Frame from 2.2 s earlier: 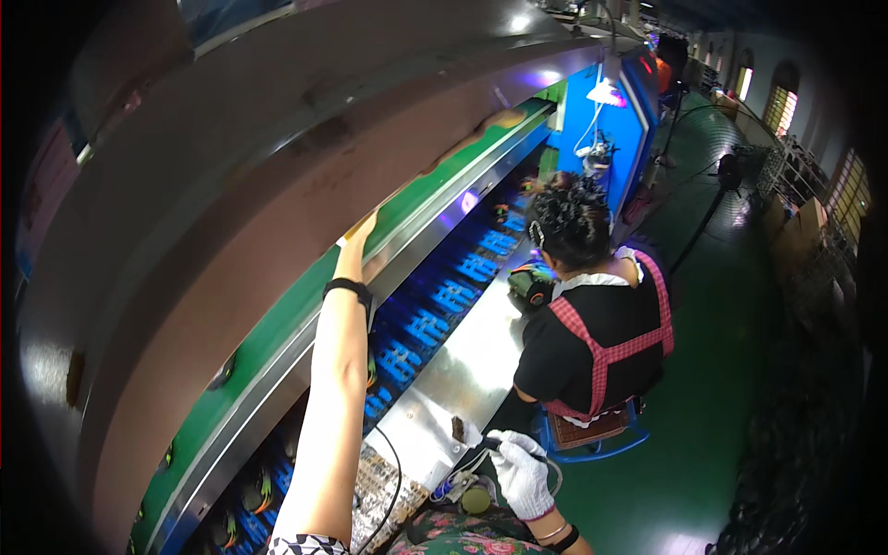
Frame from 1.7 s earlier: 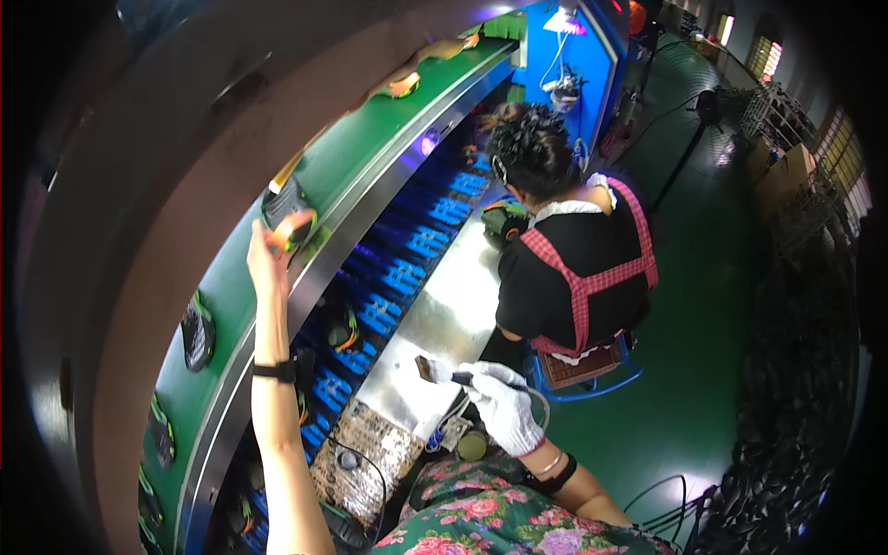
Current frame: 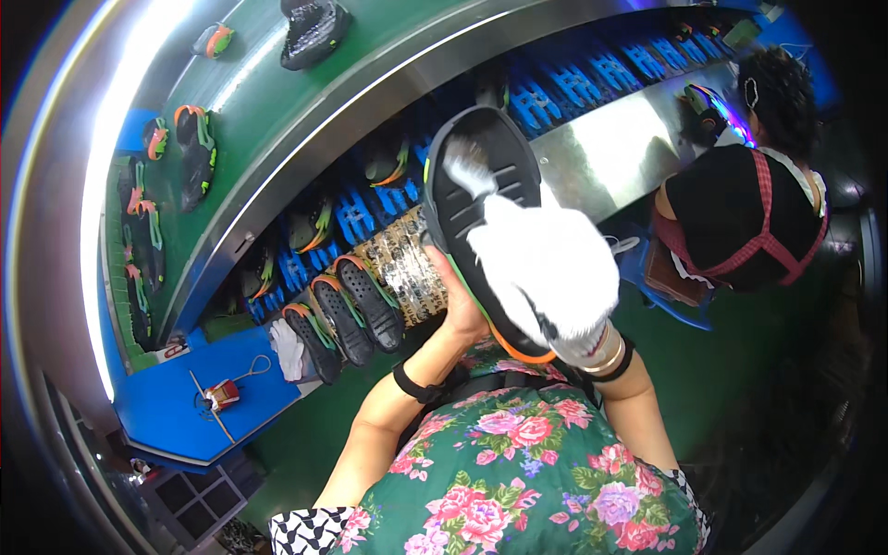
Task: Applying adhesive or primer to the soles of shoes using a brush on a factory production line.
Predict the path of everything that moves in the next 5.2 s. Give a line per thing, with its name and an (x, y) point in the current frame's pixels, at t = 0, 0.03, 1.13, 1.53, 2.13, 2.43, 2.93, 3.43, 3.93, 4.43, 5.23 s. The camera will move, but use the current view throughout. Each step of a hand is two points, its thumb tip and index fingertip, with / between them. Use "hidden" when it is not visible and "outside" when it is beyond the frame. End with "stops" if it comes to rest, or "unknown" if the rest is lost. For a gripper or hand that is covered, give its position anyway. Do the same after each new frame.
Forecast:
glue brush with feed tube: (486, 191) (474, 205) (446, 233) (465, 207) (467, 245) (470, 254) (476, 273) (488, 265) (498, 265) (505, 265) (521, 258)
black sole with orange and green trim: (486, 229) (487, 230) (454, 212) (441, 205) (423, 192) (407, 186) (407, 183) (410, 173) (413, 166) (419, 156) (436, 136)
right hand: (505, 265)/(491, 235) (495, 274)/(479, 246) (489, 279)/(472, 256) (495, 261)/(483, 242) (495, 290)/(485, 272) (501, 292)/(495, 275) (504, 298)/(502, 285) (514, 290)/(513, 277) (522, 286)/(525, 277) (529, 289)/(532, 280) (544, 289)/(545, 273)

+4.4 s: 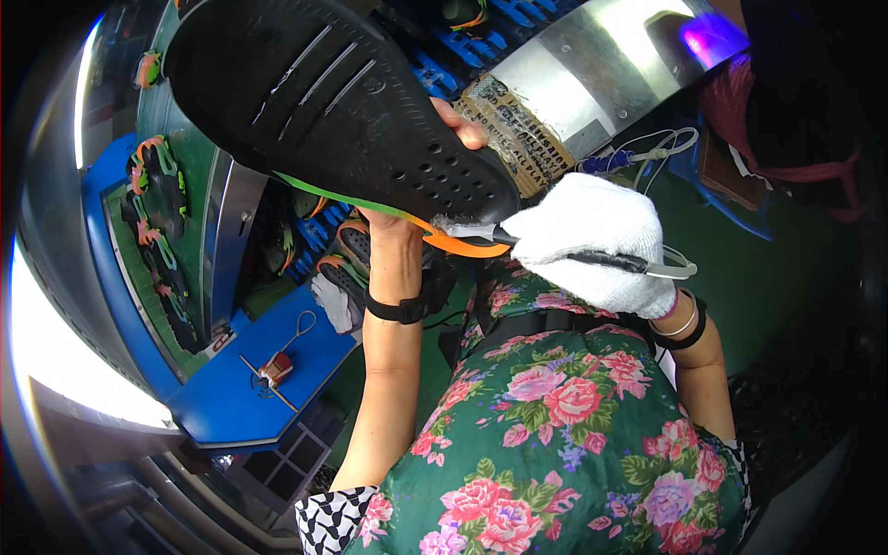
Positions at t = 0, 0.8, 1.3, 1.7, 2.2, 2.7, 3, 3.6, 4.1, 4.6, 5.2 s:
glue brush with feed tube: (497, 233) (516, 225) (531, 232) (539, 239) (551, 230) (555, 245) (559, 228) (575, 234) (575, 253) (547, 243) (573, 127)
black sole with orange and green trim: (340, 118) (336, 94) (354, 89) (359, 94) (378, 87) (380, 79) (376, 75) (451, 71) (517, 90) (554, 116) (516, 130)
left hand: (323, 164)/(438, 112) (353, 145)/(453, 87) (355, 135)/(458, 72) (371, 141)/(466, 76) (411, 150)/(490, 80) (399, 121)/(506, 88) (397, 120)/(495, 80) (438, 103)/(537, 86) (410, 64)/(544, 49) (473, 56)/(564, 92) (477, 128)/(526, 125)
right hand: (535, 261)/(536, 253) (555, 263)/(551, 248) (561, 283)/(558, 275) (574, 290)/(569, 286) (583, 274)/(582, 261) (598, 260)/(599, 246) (596, 255)/(603, 253) (607, 254)/(609, 245) (615, 279)/(613, 267) (585, 268)/(571, 257) (606, 152)/(600, 137)

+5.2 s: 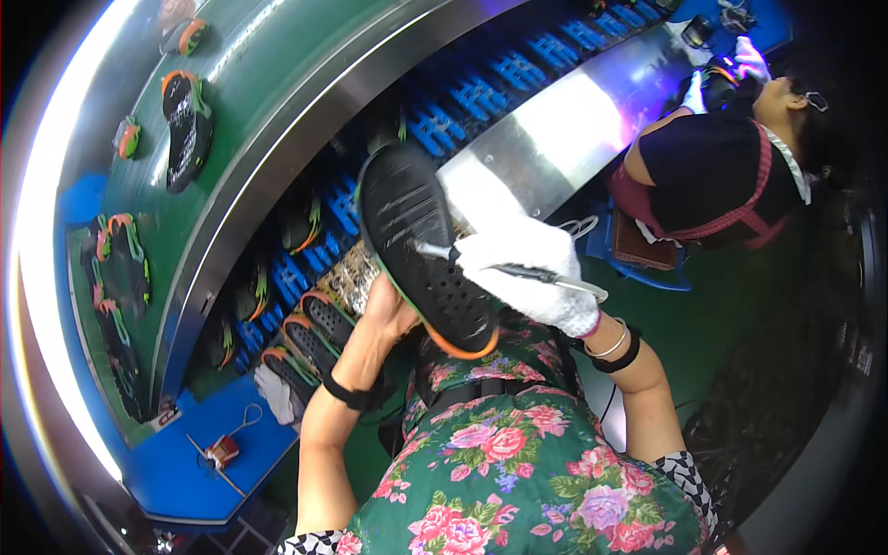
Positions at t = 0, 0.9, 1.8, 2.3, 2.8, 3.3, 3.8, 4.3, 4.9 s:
glue brush with feed tube: (455, 255) (467, 241) (452, 218) (425, 266) (400, 294) (423, 282) (411, 341) (416, 326) (420, 339)
black sole with orange and green trim: (423, 250) (453, 257) (416, 231) (386, 184) (351, 204) (349, 206) (358, 205) (404, 203) (439, 223)
left hand: (394, 248)/(431, 245) (403, 251)/(467, 241) (375, 235)/(432, 215) (340, 210)/(416, 168) (319, 219)/(397, 169) (303, 216)/(385, 159) (294, 220)/(405, 166) (330, 196)/(407, 185) (369, 206)/(411, 207)
right hand: (481, 270)/(475, 260) (493, 275)/(491, 268) (469, 270)/(459, 248) (450, 304)/(447, 288) (424, 333)/(413, 324) (447, 313)/(449, 309) (444, 351)/(440, 344) (451, 340)/(444, 332) (455, 366)/(432, 360)

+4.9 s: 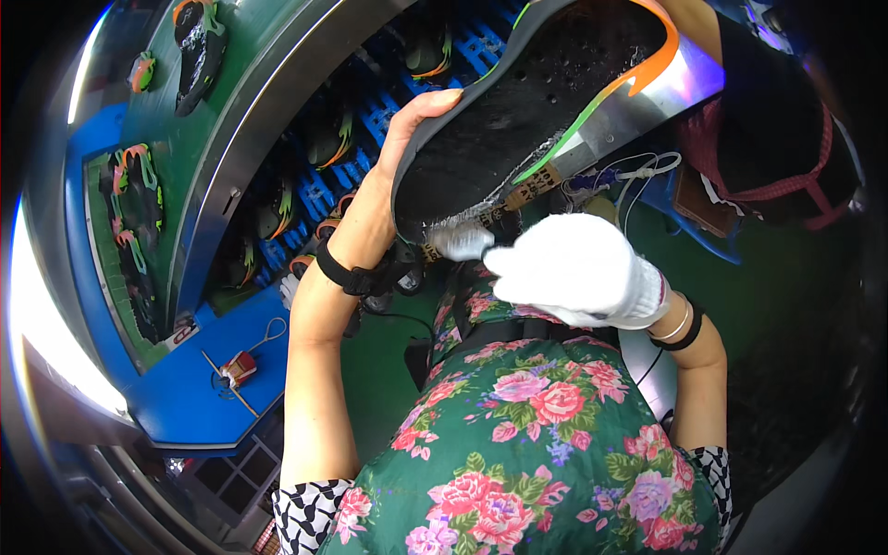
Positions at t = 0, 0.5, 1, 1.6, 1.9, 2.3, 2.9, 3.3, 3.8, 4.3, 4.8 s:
glue brush with feed tube: (486, 251) (490, 249) (506, 209) (601, 157) (662, 166) (703, 173) (680, 168) (680, 156) (599, 176) (585, 116) (542, 151)
black sole with orange and green trim: (520, 118) (485, 126) (447, 115) outside stops
black sole with orange and green trim: hidden hidden hidden hidden hidden hidden outside (490, 4) (543, 169) (544, 170) (515, 146)
left hand: (435, 87)/(487, 94) (426, 119)/(499, 123) (369, 121)/(474, 102) outside unknown
right hand: (522, 291)/(500, 280) (526, 255)/(521, 240) (546, 232)/(547, 216) (618, 175)/(621, 164) (684, 186)/(691, 174) (715, 194)/(724, 181) (697, 189)/(703, 176) (711, 184)/(723, 159) (635, 216)/(651, 211) (589, 213)/(585, 160) (598, 214)/(588, 175)

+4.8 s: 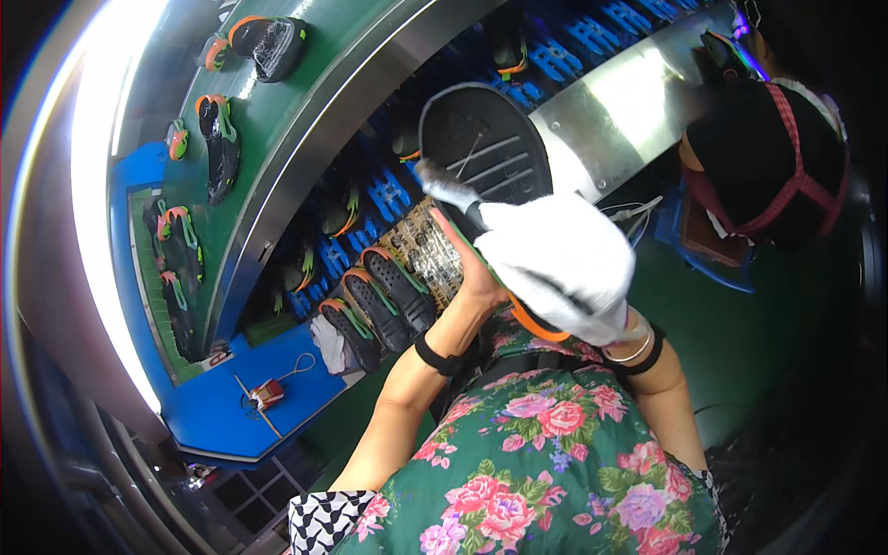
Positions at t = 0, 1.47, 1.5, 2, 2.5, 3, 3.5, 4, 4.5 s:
glue brush with feed tube: (470, 207) (492, 220) (489, 228) (507, 236) (510, 243) (521, 240) (528, 240) stops
black sole with orange and green trim: (493, 201) (450, 162) (445, 162) (427, 165) (423, 157) (419, 150) (420, 140) (417, 132) (428, 127)
left hand: (431, 224)/(522, 203) (410, 194)/(506, 173) (422, 192)/(503, 173) (375, 201)/(482, 155) (384, 188)/(479, 147) (382, 187)/(473, 141) (383, 181)/(478, 137) (356, 188)/(475, 124) (369, 171)/(483, 108)
right hand: (526, 251)/(506, 220) (519, 269)/(513, 255) (514, 274)/(509, 261) (536, 271)/(536, 257) (536, 277)/(533, 259) (548, 269)/(544, 255) (554, 268)/(550, 251) (556, 278)/(550, 264) (553, 281)/(546, 267)

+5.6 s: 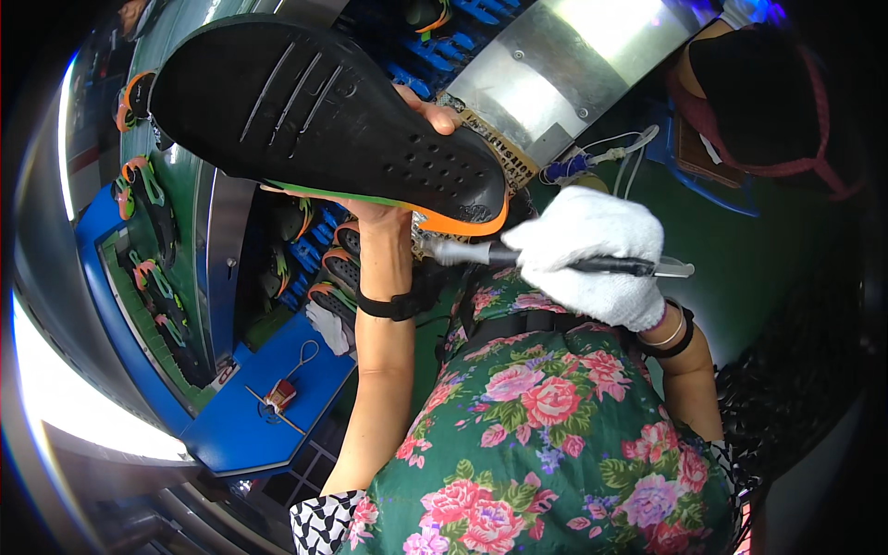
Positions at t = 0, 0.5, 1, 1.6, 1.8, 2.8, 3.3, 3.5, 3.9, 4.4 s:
glue brush with feed tube: (491, 254) (489, 219) (483, 279) (486, 251) (488, 230) (531, 141) (469, 59) (444, 106) (468, 95) (422, 182)
black sole with orange and green trim: (326, 125) (371, 111) (450, 119) (492, 130) (492, 128) (470, 135) (476, 126) (470, 135) (444, 123) (388, 93)
left hand: (285, 200)/(403, 98) (266, 187)/(422, 93) (315, 122)/(464, 77) (434, 80)/(495, 100) (439, 73)/(480, 92) (396, 163)/(479, 137) (420, 149)/(502, 117) (419, 159)/(500, 127) (396, 144)/(478, 104) (354, 133)/(459, 64)
right hand: (534, 266)/(529, 253) (518, 263)/(506, 254) (533, 305)/(516, 296) (524, 282)/(505, 277) (526, 260)/(511, 253) (560, 187)/(558, 160) (523, 150)/(494, 107) (516, 178)/(486, 137) (522, 164)/(505, 118) (473, 222)/(455, 197)

